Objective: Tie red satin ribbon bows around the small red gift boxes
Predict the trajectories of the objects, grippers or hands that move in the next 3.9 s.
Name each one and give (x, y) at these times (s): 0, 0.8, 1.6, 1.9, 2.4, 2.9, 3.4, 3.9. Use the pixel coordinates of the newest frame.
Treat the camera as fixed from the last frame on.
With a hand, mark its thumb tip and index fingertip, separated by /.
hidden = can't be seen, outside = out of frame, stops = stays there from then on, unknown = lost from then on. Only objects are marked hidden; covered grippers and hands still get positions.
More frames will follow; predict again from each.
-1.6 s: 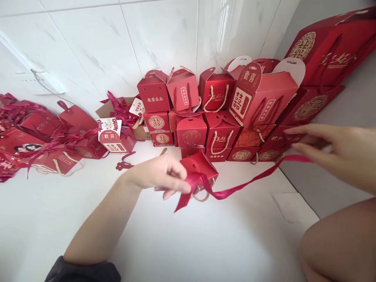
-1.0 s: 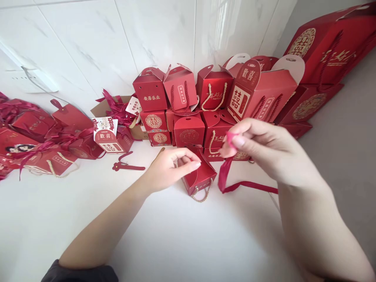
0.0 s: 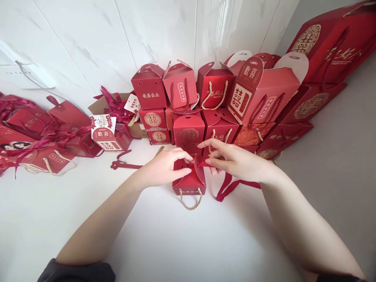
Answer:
small red gift box with gold rope handle: (189, 179) (191, 179) (185, 181) (185, 183) (185, 183) (185, 185) stops
red satin ribbon: (226, 186) (223, 189) (203, 191) (203, 188) (205, 183) (205, 185) (207, 185) (204, 183)
left hand: (190, 169)/(195, 164) (194, 168)/(197, 166) (174, 150)/(174, 154) (184, 166)/(183, 156) (176, 164)/(173, 171) (178, 166)/(178, 170) (173, 161)/(172, 167) (179, 158)/(172, 165)
right hand: (206, 161)/(198, 151) (205, 163)/(194, 152) (194, 156)/(190, 159) (191, 157)/(190, 148) (188, 163)/(194, 176) (186, 170)/(196, 182) (187, 166)/(190, 178) (190, 167)/(192, 178)

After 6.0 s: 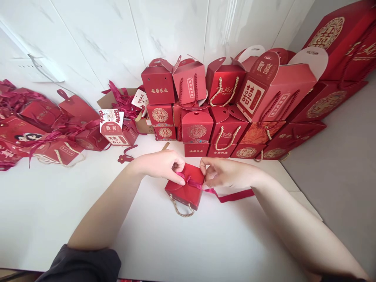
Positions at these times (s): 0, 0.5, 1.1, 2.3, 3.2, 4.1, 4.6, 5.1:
small red gift box with gold rope handle: (186, 188) (190, 181) (188, 182) (188, 182) (188, 182) (188, 182) (188, 182) (197, 185)
red satin ribbon: (199, 185) (196, 172) (190, 171) (193, 145) (200, 148) (202, 154) (207, 123) (224, 130)
left hand: (186, 183)/(173, 171) (169, 166)/(150, 161) (151, 150)/(163, 151) (206, 125)/(204, 125) (210, 125)/(205, 119) (212, 125)/(211, 128) (200, 163)/(203, 164) (200, 184)/(205, 176)
right hand: (204, 186)/(209, 176) (212, 168)/(211, 164) (219, 159)/(212, 161) (204, 132)/(199, 150) (217, 120)/(220, 126) (209, 131)/(214, 134) (230, 78)/(241, 86) (251, 100)/(260, 104)

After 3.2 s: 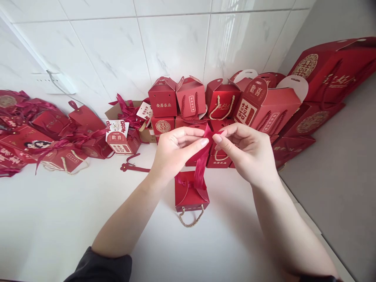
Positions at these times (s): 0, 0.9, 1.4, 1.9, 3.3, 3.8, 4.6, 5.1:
small red gift box with gold rope handle: (191, 192) (191, 192) (191, 192) (198, 195) (207, 197) (209, 199) (211, 201) (211, 201)
red satin ribbon: (201, 161) (203, 166) (208, 140) (222, 146) (213, 145) (219, 140) (221, 146) (230, 161)
left hand: (211, 140)/(206, 134) (212, 141)/(211, 143) (201, 174)/(204, 175) (201, 193)/(206, 186) (212, 198)/(213, 193) (210, 192)/(213, 188) (206, 199)/(212, 191) (208, 204)/(210, 200)
right hand: (217, 137)/(219, 142) (210, 146)/(214, 148) (226, 111)/(234, 116) (244, 123)/(251, 127) (226, 118)/(232, 125) (234, 109)/(239, 116) (240, 122)/(244, 132) (242, 140)/(248, 145)

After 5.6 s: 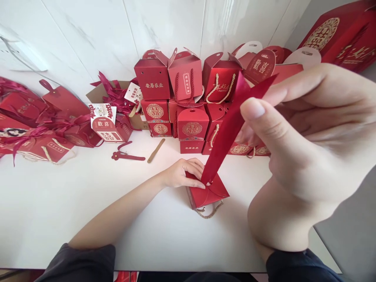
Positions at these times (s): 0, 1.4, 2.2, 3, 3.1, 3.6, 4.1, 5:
small red gift box with gold rope handle: (207, 190) (191, 180) (191, 181) (191, 183) (191, 184) (193, 184) stops
red satin ribbon: hidden (174, 160) (175, 162) (177, 162) (173, 163) (178, 165) (180, 161) (196, 160)
left hand: (206, 190)/(210, 187) (187, 176)/(189, 166) (189, 181)/(191, 171) (194, 172)/(195, 175) (193, 173)/(195, 175) (192, 172)/(196, 177) (194, 170)/(197, 178) (194, 169)/(198, 181)

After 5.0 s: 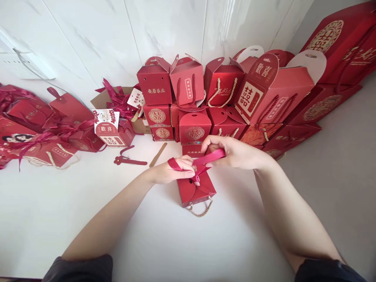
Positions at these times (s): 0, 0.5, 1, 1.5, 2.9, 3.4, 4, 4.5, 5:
red satin ribbon: (199, 164) (197, 184) (199, 189) (201, 193) (185, 175) (189, 177) (191, 178) (192, 179) (202, 176)
left hand: (197, 175)/(201, 187) (196, 174)/(197, 184) (196, 177)/(198, 185) (196, 175)/(199, 183) (193, 169)/(197, 170) (194, 171)/(197, 172) (195, 174)/(198, 175) (196, 175)/(200, 177) (196, 179)/(200, 180)
right hand: (210, 165)/(206, 156) (220, 247)/(218, 265) (220, 248)/(197, 236) (195, 185)/(203, 189) (200, 169)/(196, 169) (206, 170)/(203, 167) (207, 171)/(204, 167) (211, 174)/(209, 169) (248, 165)/(236, 163)

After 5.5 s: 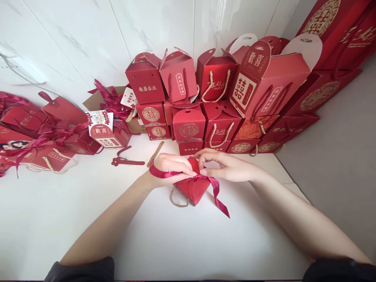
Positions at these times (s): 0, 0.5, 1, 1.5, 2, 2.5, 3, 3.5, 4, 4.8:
small red gift box with gold rope handle: (193, 183) (191, 182) (192, 181) (193, 180) (194, 181) (197, 192) (197, 200) (195, 183) (200, 182) (198, 183)
red satin ribbon: (199, 176) (196, 174) (192, 175) (192, 175) (192, 176) (196, 187) (195, 198) (195, 177) (199, 177) (199, 175)
left hand: (192, 178)/(198, 178) (191, 170)/(190, 173) (176, 175)/(169, 183) (168, 177)/(163, 180) (169, 157)/(168, 153) (189, 193)/(171, 187) (185, 213)/(165, 215) (184, 183)/(167, 184) (176, 189)/(171, 192) (190, 181)/(190, 182)
right hand: (202, 172)/(203, 172) (205, 174)/(205, 176) (207, 171)/(214, 176) (211, 171)/(221, 176) (217, 165)/(214, 170) (203, 184)/(213, 188) (209, 201)/(223, 200) (208, 174)/(217, 181) (214, 176)/(225, 181) (212, 175)/(222, 181)

